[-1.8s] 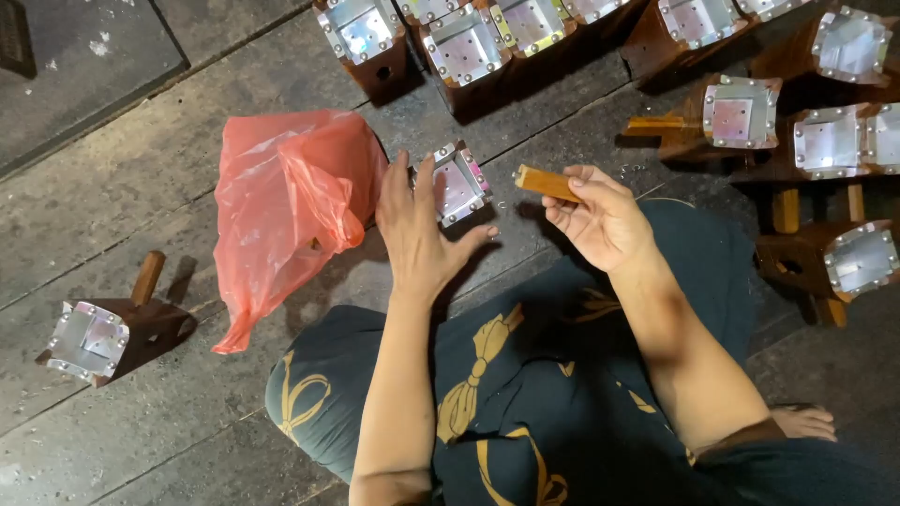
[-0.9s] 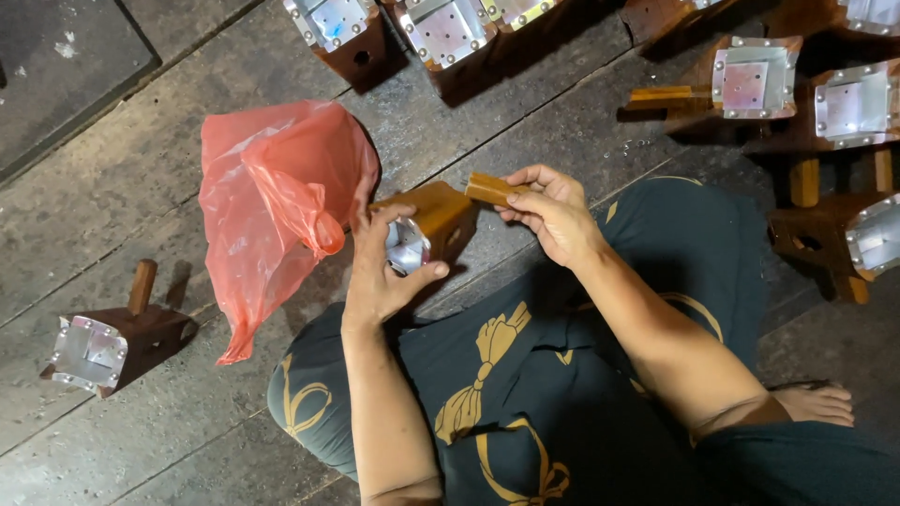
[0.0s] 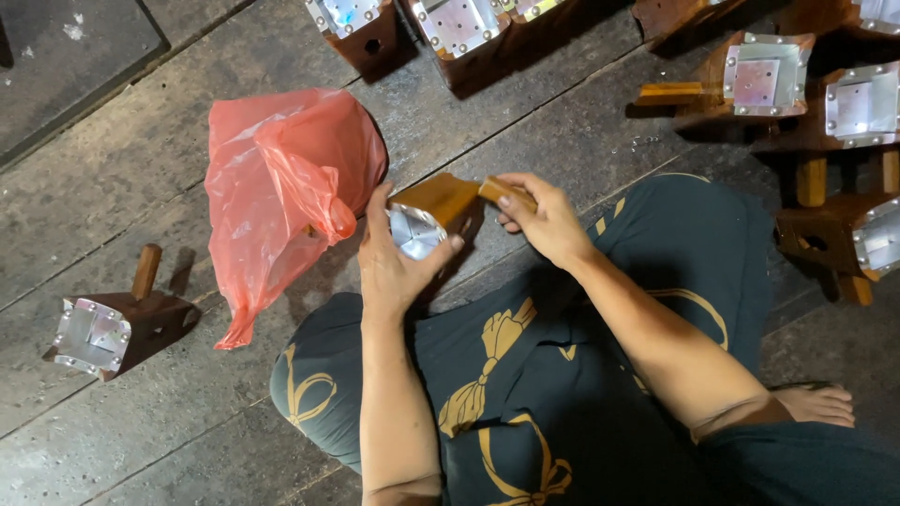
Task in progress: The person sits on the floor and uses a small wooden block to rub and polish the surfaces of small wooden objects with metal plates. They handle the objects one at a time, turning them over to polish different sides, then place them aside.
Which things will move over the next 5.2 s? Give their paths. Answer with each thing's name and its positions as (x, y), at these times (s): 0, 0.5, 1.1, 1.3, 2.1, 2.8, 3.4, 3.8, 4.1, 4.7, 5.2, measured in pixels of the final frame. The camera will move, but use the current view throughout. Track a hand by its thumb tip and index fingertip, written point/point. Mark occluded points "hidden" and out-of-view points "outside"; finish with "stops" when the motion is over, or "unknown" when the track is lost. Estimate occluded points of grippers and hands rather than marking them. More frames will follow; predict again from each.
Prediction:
wooden holder with metal top: (432, 215) (415, 188) (400, 190) (399, 204) (416, 202) (423, 226) (431, 224) stops
small wooden handle block: (505, 195) (476, 194) (484, 206) (481, 204) (481, 212) (476, 224) (476, 228) (472, 228) (482, 234) (497, 238) (508, 243)
left hand: (459, 245)/(388, 182) (397, 208)/(380, 207) (389, 215)/(379, 204) (363, 188)/(340, 177) (437, 244)/(378, 167) (451, 267)/(398, 171) (423, 216)/(412, 184) (436, 215)/(414, 183) (457, 222)/(436, 191) (460, 221)/(439, 191) (466, 225)/(445, 193)
right hand: (499, 197)/(497, 179) (480, 199)/(477, 182) (475, 216)/(478, 193) (475, 208)/(470, 191) (474, 225)/(468, 198) (475, 233)/(467, 210) (479, 239)/(469, 215) (475, 240)/(470, 218) (476, 218)/(483, 254) (486, 224)/(489, 228) (494, 222)/(500, 235)

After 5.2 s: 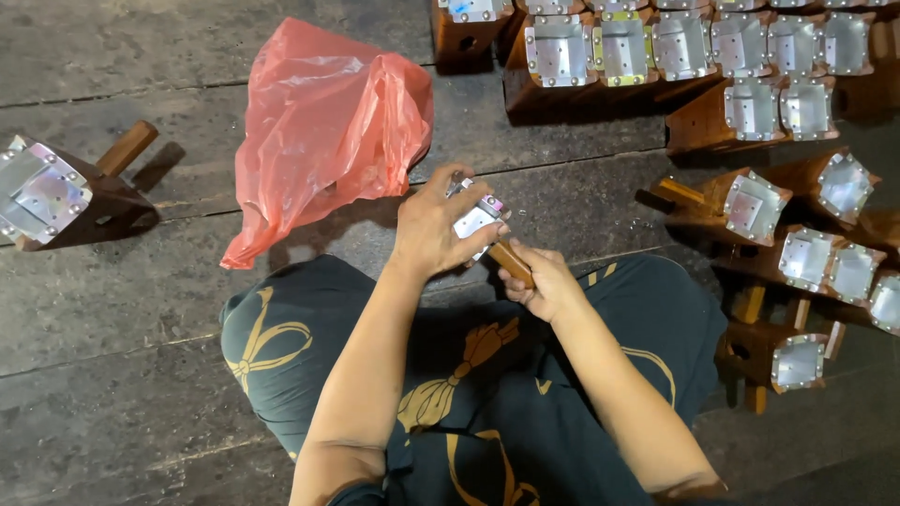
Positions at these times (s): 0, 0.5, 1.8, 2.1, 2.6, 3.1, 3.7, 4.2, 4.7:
right hand: (509, 239)/(507, 253) (515, 243)/(503, 269) (511, 239)/(505, 269) (495, 266)/(517, 245) (489, 268)/(512, 241) (499, 248)/(501, 283) (509, 249)/(506, 242) (517, 246)/(510, 269) (497, 263)/(508, 251)

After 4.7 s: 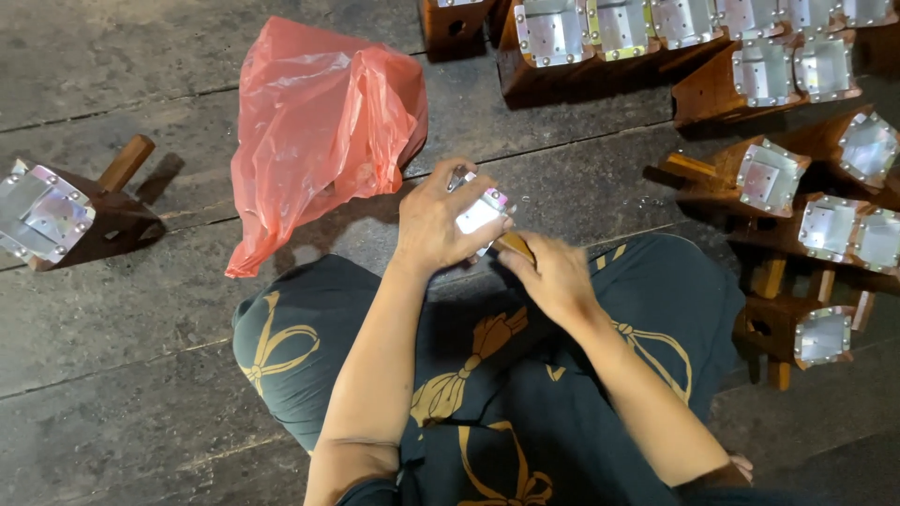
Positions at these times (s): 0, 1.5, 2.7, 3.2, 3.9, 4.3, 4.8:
wooden holder with metal top: (478, 212) (475, 209) (491, 197) (483, 210) (488, 206) (483, 201) (515, 204)
small wooden handle block: (515, 247) (512, 239) (554, 224) (550, 224) (530, 209) (529, 197) (573, 256)
left hand: (506, 222)/(496, 186) (499, 212)/(486, 177) (497, 244)/(469, 129) (471, 189)/(476, 146) (470, 191)/(483, 177) (465, 181)/(465, 161) (507, 214)/(507, 171)
right hand: (500, 254)/(512, 239) (507, 250)/(514, 231) (561, 203)/(565, 242) (641, 145)/(572, 134) (626, 137)/(571, 181) (630, 125)/(581, 156) (589, 159)/(533, 128)

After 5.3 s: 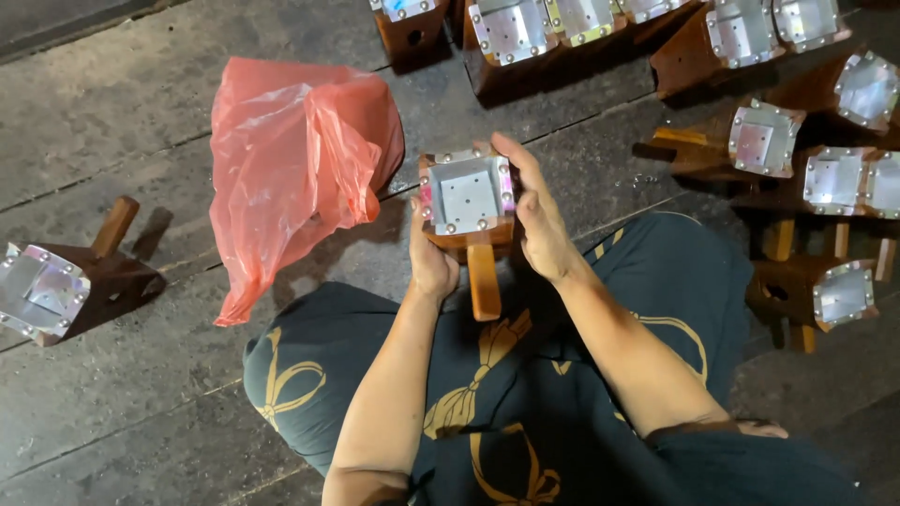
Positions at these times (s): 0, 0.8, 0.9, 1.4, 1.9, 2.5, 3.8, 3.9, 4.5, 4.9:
wooden holder with metal top: (468, 201) (537, 196) (523, 209) (510, 225) (525, 225) (507, 247) (594, 368) (588, 365) (567, 302) (629, 265)
small wooden handle block: (484, 281) (493, 281) (507, 281) (507, 301) (515, 311) (502, 304) hidden hidden (536, 364) (638, 342)
left hand: (412, 192)/(444, 177) (500, 255)/(537, 260) (514, 271)/(527, 275) (546, 278)/(522, 298) (528, 289)/(544, 297) (556, 321)/(533, 320) (628, 468)/(654, 456) (633, 461)/(647, 450) (584, 371)/(583, 373) (565, 342)/(631, 365)
right hand: (532, 200)/(495, 137) (559, 208)/(519, 128) (560, 234)/(493, 139) (508, 233)/(481, 169) (556, 241)/(490, 172) (511, 249)/(478, 202) (659, 371)/(535, 317) (646, 375)/(523, 310) (656, 303)/(515, 260) (699, 206)/(577, 205)

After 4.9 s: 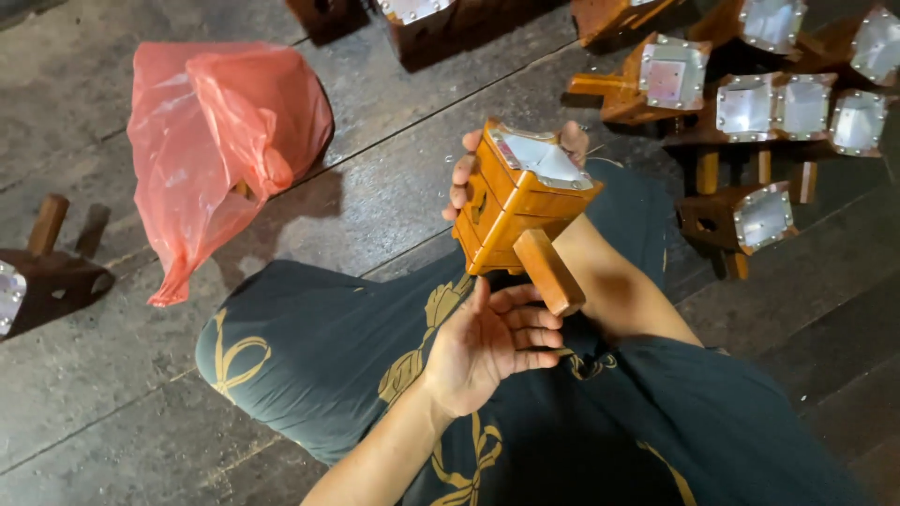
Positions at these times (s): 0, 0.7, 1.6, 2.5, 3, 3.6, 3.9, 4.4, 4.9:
wooden holder with metal top: (523, 197) (489, 197) (450, 175) (798, 152) (839, 220) stops
small wooden handle block: (548, 271) (492, 275) (444, 240) (799, 207) (797, 231) stops
red plastic bag: (222, 148) (222, 148) (222, 148) (222, 148) (222, 148) (229, 130) (231, 131) (234, 134) (203, 133)
left hand: (483, 280)/(547, 295) (483, 274)/(516, 259) (441, 248)/(442, 231) (417, 225)/(411, 210) (431, 226)/(421, 211) (207, 213)/(211, 193) (250, 187)/(248, 186) (71, 304)/(139, 231) (57, 186)/(36, 179)
right hand: (578, 133)/(463, 143) (541, 146)/(445, 150) (473, 149)/(474, 123) outside (879, 237)/(891, 222) (729, 97)/(744, 84) (257, 201)/(218, 202) (337, 82)/(345, 75) (331, 100)/(330, 96)

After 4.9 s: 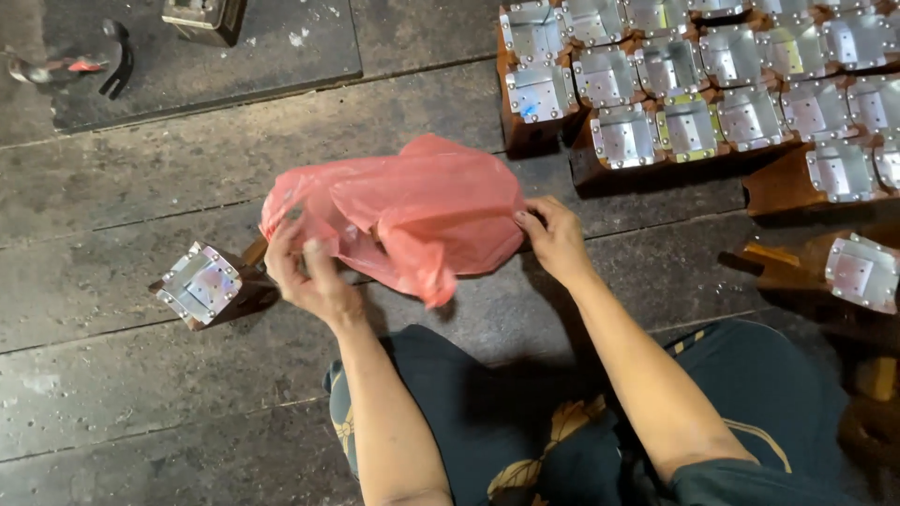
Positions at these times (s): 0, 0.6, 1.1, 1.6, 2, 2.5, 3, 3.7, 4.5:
red plastic bag: (405, 214) (451, 196) (478, 209) (478, 207) (485, 224) (414, 184) (431, 188) stops
small wooden handle block: hidden hidden hidden (497, 229) (654, 237) (709, 251) (692, 248) (618, 257) (588, 283)
wooden holder with metal top: (623, 145) (623, 145) (623, 145) (623, 145) (623, 145) (623, 145) (611, 133) (571, 279) (559, 327)
left hand: (314, 238)/(297, 226) (439, 251)/(418, 223) (453, 253)/(446, 254) (493, 283)/(466, 258) (511, 275)/(534, 256) (446, 258)/(453, 206) (612, 185)/(632, 143) (552, 298)/(563, 302) (520, 343)/(545, 296)
right hand: (515, 213)/(515, 209) (447, 241)/(460, 225) (524, 248)/(537, 249) (493, 247)/(500, 223) (645, 251)/(646, 226) (714, 254)/(703, 233) (688, 270)/(680, 236) (621, 258)/(612, 246) (591, 289)/(580, 282)

